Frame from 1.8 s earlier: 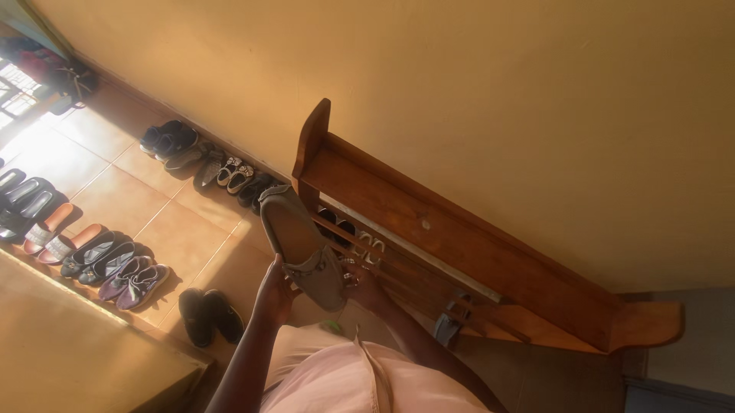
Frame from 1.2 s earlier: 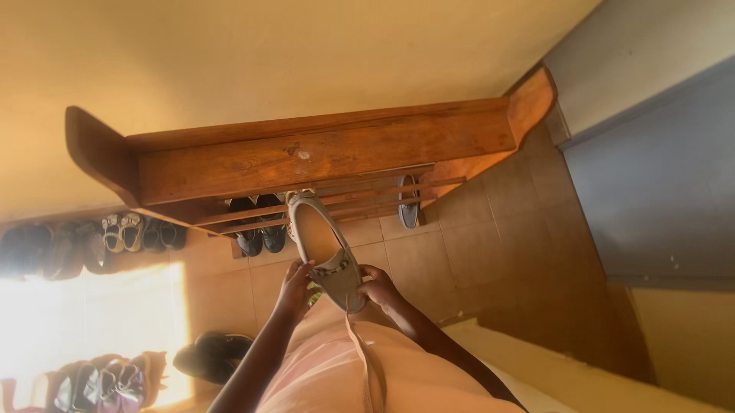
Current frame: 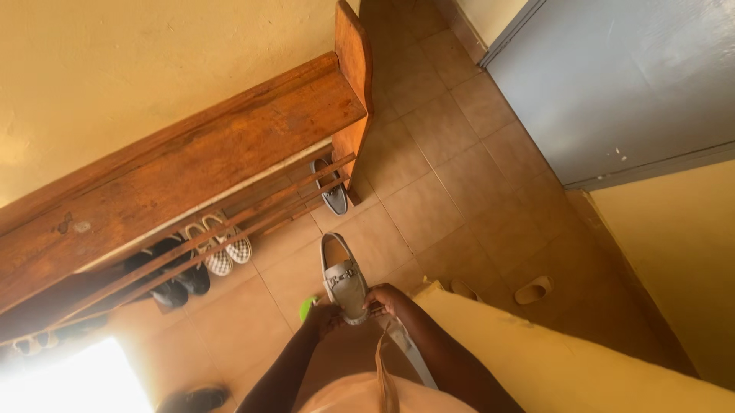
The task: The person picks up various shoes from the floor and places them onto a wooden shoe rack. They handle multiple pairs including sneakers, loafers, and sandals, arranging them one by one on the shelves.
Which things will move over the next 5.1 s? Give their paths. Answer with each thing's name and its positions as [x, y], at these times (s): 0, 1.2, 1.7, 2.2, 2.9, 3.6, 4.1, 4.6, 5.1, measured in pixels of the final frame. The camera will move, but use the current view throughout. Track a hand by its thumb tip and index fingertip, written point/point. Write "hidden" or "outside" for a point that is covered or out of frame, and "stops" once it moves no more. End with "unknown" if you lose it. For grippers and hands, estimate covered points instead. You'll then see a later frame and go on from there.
grey loafer with metal buckle: [343, 278] [304, 207] [298, 204] [307, 199] [309, 200] [304, 188] stops
left hand: [345, 304]/[347, 304] [308, 227]/[307, 228] [302, 227]/[300, 229] [314, 223]/[308, 219] [319, 223]/[318, 224] [306, 254]/[313, 249] [224, 274]/[243, 256] [144, 305]/[156, 281] [77, 408]/[82, 384]
right hand: [361, 303]/[361, 300] [322, 232]/[321, 217] [314, 222]/[316, 221] [340, 213]/[339, 214] [341, 212]/[339, 219] [343, 245]/[328, 247] [291, 231]/[267, 240] [175, 237]/[162, 263] [90, 314]/[93, 341]

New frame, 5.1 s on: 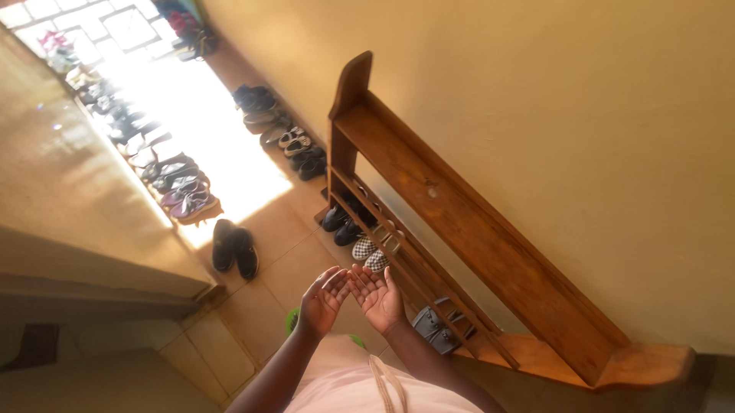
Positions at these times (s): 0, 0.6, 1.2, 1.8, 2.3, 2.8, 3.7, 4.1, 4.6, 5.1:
black slip-on sneaker with yellow logo: [223, 244] [223, 244] [223, 244] [223, 244] [223, 244] [223, 244] [167, 200] [182, 205] [217, 228] [212, 212]
left hand: [323, 276]/[335, 270] [208, 233]/[224, 226] [158, 199]/[172, 193] [117, 222]/[128, 217] [113, 240]/[119, 238] [130, 230]/[135, 231] [113, 208]/[119, 210] [115, 211]/[119, 214] [135, 222]/[134, 226] [118, 212]/[125, 211]
right hand: [388, 268]/[365, 269] [266, 209]/[248, 219] [212, 172]/[198, 185] [160, 157]/[155, 168] [143, 191]/[141, 199] [173, 191]/[172, 196] [136, 166]/[130, 160] [153, 166]/[151, 161] [180, 180]/[181, 177] [173, 155]/[171, 152]

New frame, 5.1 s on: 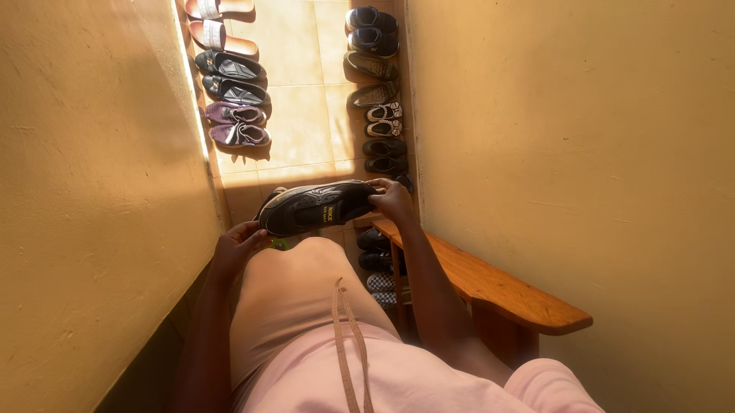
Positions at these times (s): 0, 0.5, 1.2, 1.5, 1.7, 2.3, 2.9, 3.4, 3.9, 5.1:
black slip-on sneaker with yellow logo: [318, 208] [383, 235] [433, 264] [448, 309] [442, 363] outside outside outside [376, 359] [375, 336]
left hand: [264, 232]/[268, 224] [313, 254]/[321, 243] [367, 271]/[377, 243] [374, 321]/[389, 286] [372, 356]/[383, 328] outside outside outside [345, 352]/[345, 351] [350, 327]/[354, 317]
right hand: [371, 199]/[367, 184] [426, 205]/[429, 193] [391, 280]/[405, 258] [382, 319]/[397, 299] [374, 361]/[387, 345] outside outside outside [346, 352]/[353, 353] [354, 336]/[355, 337]

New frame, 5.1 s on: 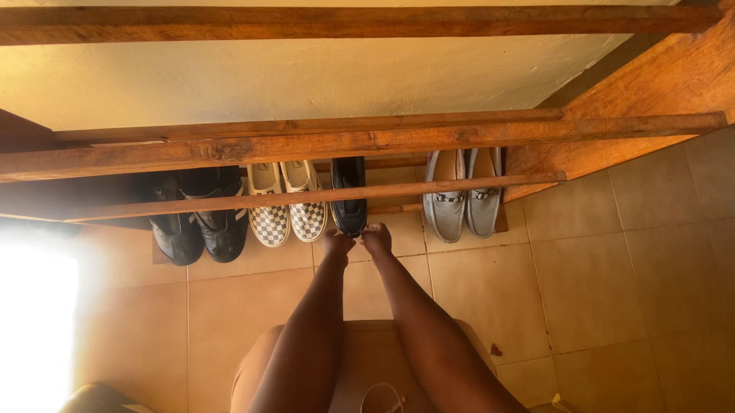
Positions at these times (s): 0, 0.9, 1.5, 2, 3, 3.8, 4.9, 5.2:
black slip-on sneaker with yellow logo: [349, 197] [329, 187] stops
black slip-on sneaker: [103, 402] [103, 402] [103, 402] [168, 373] [231, 337] [343, 260] [377, 192] [376, 189]
left hand: [350, 236]/[338, 229] [202, 305]/[212, 309] outside [131, 361]/[142, 369] [201, 345]/[210, 345] [340, 244]/[334, 240] [374, 210]/[366, 203] [360, 204]/[348, 188]
right hand: [360, 231]/[367, 226] [225, 306]/[227, 309] [99, 397]/[101, 401] [145, 398]/[159, 357] [209, 358]/[221, 314] [335, 269]/[339, 263] [380, 195]/[393, 188] [377, 195]/[397, 188]

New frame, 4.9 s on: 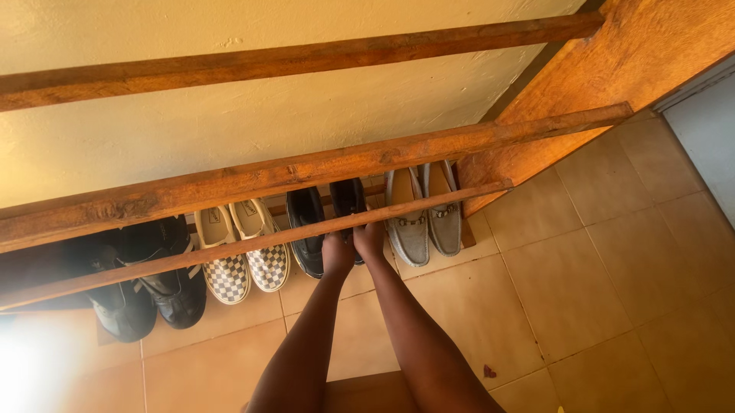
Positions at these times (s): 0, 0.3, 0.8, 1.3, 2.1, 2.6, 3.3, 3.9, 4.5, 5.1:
black slip-on sneaker with yellow logo: [307, 229] [302, 225] [310, 218] [315, 221] [314, 223] [318, 221] [313, 226] [318, 226] [307, 208] [307, 208]
black slip-on sneaker: [350, 216] [349, 213] [348, 215] [347, 213] [345, 211] [350, 210] [344, 217] [350, 217] [360, 194] [360, 194]
left hand: [349, 233]/[341, 228] [331, 229]/[316, 217] [318, 226]/[308, 211] [325, 227]/[300, 205] [318, 220]/[300, 211] [337, 249]/[298, 238] [331, 258]/[298, 257] [330, 270]/[328, 270] [329, 281]/[330, 297] [326, 380]/[346, 391]
right hand: [353, 218]/[366, 208] [350, 218]/[369, 207] [358, 218]/[363, 211] [346, 214]/[353, 212] [329, 219]/[325, 213] [343, 242]/[372, 215] [342, 249]/[372, 224] [361, 255]/[358, 253] [365, 279]/[357, 288] [473, 357]/[455, 395]

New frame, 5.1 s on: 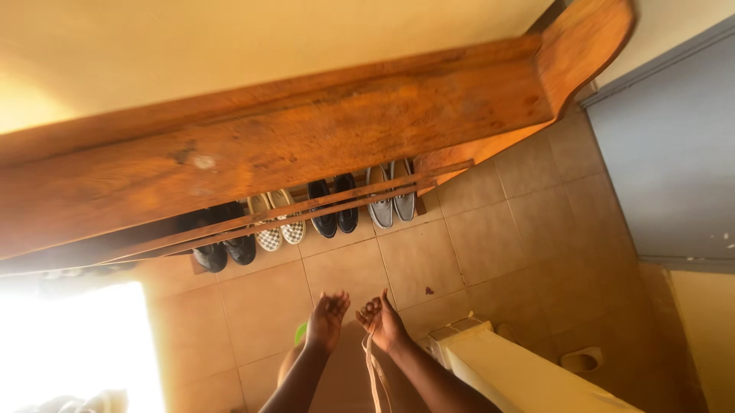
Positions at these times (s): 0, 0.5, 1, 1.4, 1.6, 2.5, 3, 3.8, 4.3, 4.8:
left hand: [321, 294]/[329, 299] [261, 317]/[272, 328] [168, 335]/[201, 317] [139, 365]/[162, 332] [107, 408]/[127, 368] outside outside outside outside outside
right hand: [384, 289]/[374, 302] [358, 298]/[332, 302] [300, 273]/[271, 285] [254, 253]/[227, 280] [212, 259]/[189, 292] outside outside outside outside outside

